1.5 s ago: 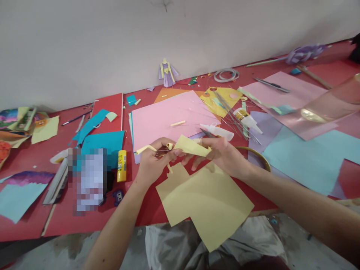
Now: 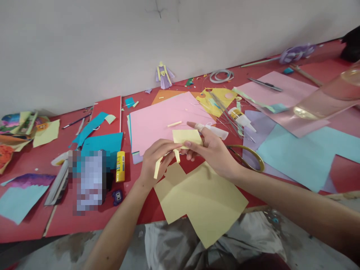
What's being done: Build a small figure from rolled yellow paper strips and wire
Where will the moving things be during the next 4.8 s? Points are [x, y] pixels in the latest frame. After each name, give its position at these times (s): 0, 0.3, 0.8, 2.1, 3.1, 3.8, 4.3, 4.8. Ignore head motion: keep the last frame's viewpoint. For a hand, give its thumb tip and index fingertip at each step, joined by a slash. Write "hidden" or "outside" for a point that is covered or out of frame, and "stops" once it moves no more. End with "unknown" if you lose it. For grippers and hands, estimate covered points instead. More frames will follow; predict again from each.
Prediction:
wire figure with rolled yellow paper limbs: [168, 155] [164, 154] [160, 153] [158, 153] [156, 150] [155, 147] [158, 146] [162, 149]
small yellow paper piece: [187, 137] [182, 136] [180, 135] [181, 136] [180, 149] [180, 149] [182, 149] [182, 151]
left hand: [175, 150]/[184, 146] [171, 148]/[180, 145] [169, 146]/[175, 144] [173, 149]/[177, 146] [173, 145]/[175, 146] [172, 145]/[173, 144] [173, 145]/[173, 141] [177, 147]/[178, 145]
right hand: [184, 141]/[187, 124] [188, 138]/[185, 126] [188, 142]/[187, 121] [184, 149]/[180, 139] [183, 149]/[193, 157] [181, 151]/[200, 158] [180, 155]/[195, 164] [180, 159]/[197, 166]

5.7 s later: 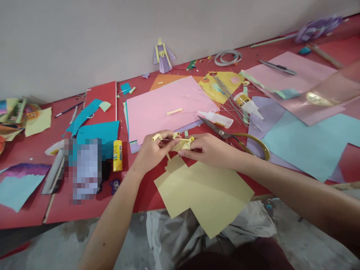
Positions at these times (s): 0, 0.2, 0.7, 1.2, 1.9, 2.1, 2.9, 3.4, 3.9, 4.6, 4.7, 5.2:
wire figure with rolled yellow paper limbs: [166, 140] [167, 140] [167, 139] [167, 139] [167, 140] [166, 139] [167, 140] [167, 139] [168, 142] [156, 140] stops
left hand: [181, 140]/[182, 139] [181, 140]/[181, 141] [181, 140]/[180, 141] [181, 140]/[180, 141] [180, 140]/[179, 140] [180, 141]/[180, 140] [180, 140]/[179, 140] [179, 140]/[176, 140] [181, 142]/[181, 142] [174, 137]/[175, 138] [174, 136]/[175, 139] [176, 140]/[177, 142]
right hand: [179, 152]/[197, 159] [179, 153]/[196, 159] [180, 153]/[195, 159] [181, 155]/[190, 162] [181, 156]/[189, 163] [181, 156]/[190, 164] [181, 156]/[191, 164] [181, 157]/[189, 162] [182, 155]/[183, 157] [181, 146]/[190, 148] [180, 150]/[183, 140] [184, 140]/[192, 146]

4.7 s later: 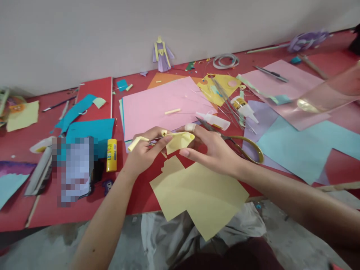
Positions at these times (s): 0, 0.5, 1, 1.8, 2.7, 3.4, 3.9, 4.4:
wire figure with rolled yellow paper limbs: [154, 140] [155, 141] [154, 139] [153, 136] [157, 136] [162, 140] [165, 141] [167, 143]
small yellow paper piece: [179, 141] [179, 147] [176, 147] [176, 150] [175, 149] [177, 152] [178, 155] [180, 156]
left hand: [172, 137]/[172, 139] [174, 141]/[174, 143] [172, 140]/[173, 144] [170, 139]/[164, 147] [173, 140]/[167, 146] [178, 143]/[171, 149] [178, 143]/[174, 151] [180, 145]/[177, 152]
right hand: [178, 151]/[180, 140] [182, 141]/[189, 147] [181, 145]/[188, 147] [181, 146]/[184, 146] [181, 146]/[192, 152] [180, 148]/[191, 153] [180, 148]/[192, 155] [180, 149]/[189, 154]

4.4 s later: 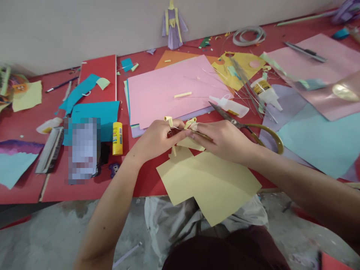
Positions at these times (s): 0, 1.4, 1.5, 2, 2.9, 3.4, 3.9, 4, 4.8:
wire figure with rolled yellow paper limbs: [177, 128] [179, 131] [179, 132] [180, 132] [181, 133] [177, 128] [176, 129] [173, 127] [169, 124]
small yellow paper piece: [190, 143] [189, 146] [189, 146] [191, 147] [194, 150] [193, 148] [195, 148] [192, 145] [188, 143]
left hand: [192, 130]/[187, 138] [192, 133]/[188, 139] [192, 133]/[187, 140] [191, 136]/[186, 139] [194, 134]/[180, 145] [192, 129]/[183, 142] [191, 130]/[180, 142] [188, 127]/[179, 140] [184, 124]/[174, 137]
right hand: [191, 135]/[199, 141] [190, 137]/[199, 143] [191, 137]/[199, 144] [190, 139]/[201, 146] [191, 138]/[198, 146] [193, 139]/[185, 122] [191, 138]/[180, 124] [192, 135]/[183, 127] [191, 135]/[201, 140]

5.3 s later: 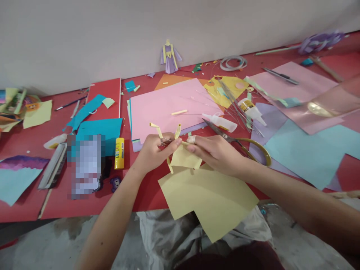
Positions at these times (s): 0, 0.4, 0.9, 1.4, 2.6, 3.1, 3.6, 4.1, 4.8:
wire figure with rolled yellow paper limbs: [168, 140] [166, 143] [169, 142] [168, 142] [174, 144] [176, 145] stops
small yellow paper piece: [185, 157] [186, 158] [189, 159] [184, 158] [183, 162] [185, 162] stops
left hand: [180, 140]/[172, 152] [181, 143]/[170, 154] [184, 144]/[178, 151] [181, 141]/[176, 150] [187, 146]/[182, 152] [188, 148]/[182, 154] stops
right hand: [187, 148]/[198, 155] [188, 146]/[201, 156] [187, 145]/[195, 153] [186, 149]/[192, 153] [187, 152]/[188, 153] [187, 153]/[191, 155] stops

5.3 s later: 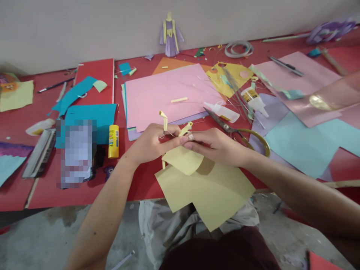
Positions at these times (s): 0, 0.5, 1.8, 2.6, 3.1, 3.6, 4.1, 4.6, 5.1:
wire figure with rolled yellow paper limbs: [172, 134] [169, 131] [166, 126] stops
small yellow paper piece: [183, 158] [185, 148] [183, 145] stops
left hand: [188, 138]/[178, 147] [186, 130]/[173, 142] [186, 126]/[180, 132] [188, 129]/[184, 129] [184, 128]/[185, 128] [187, 131]/[186, 128] [182, 121]/[184, 126] [186, 126]/[179, 132] [188, 129]/[175, 132]
right hand: [185, 146]/[189, 152] [188, 136]/[192, 142] [189, 134]/[194, 139] [190, 132]/[197, 140] [189, 135]/[193, 140] [190, 134]/[193, 139] [188, 134]/[193, 139] [189, 134]/[190, 136] [188, 133]/[193, 139]

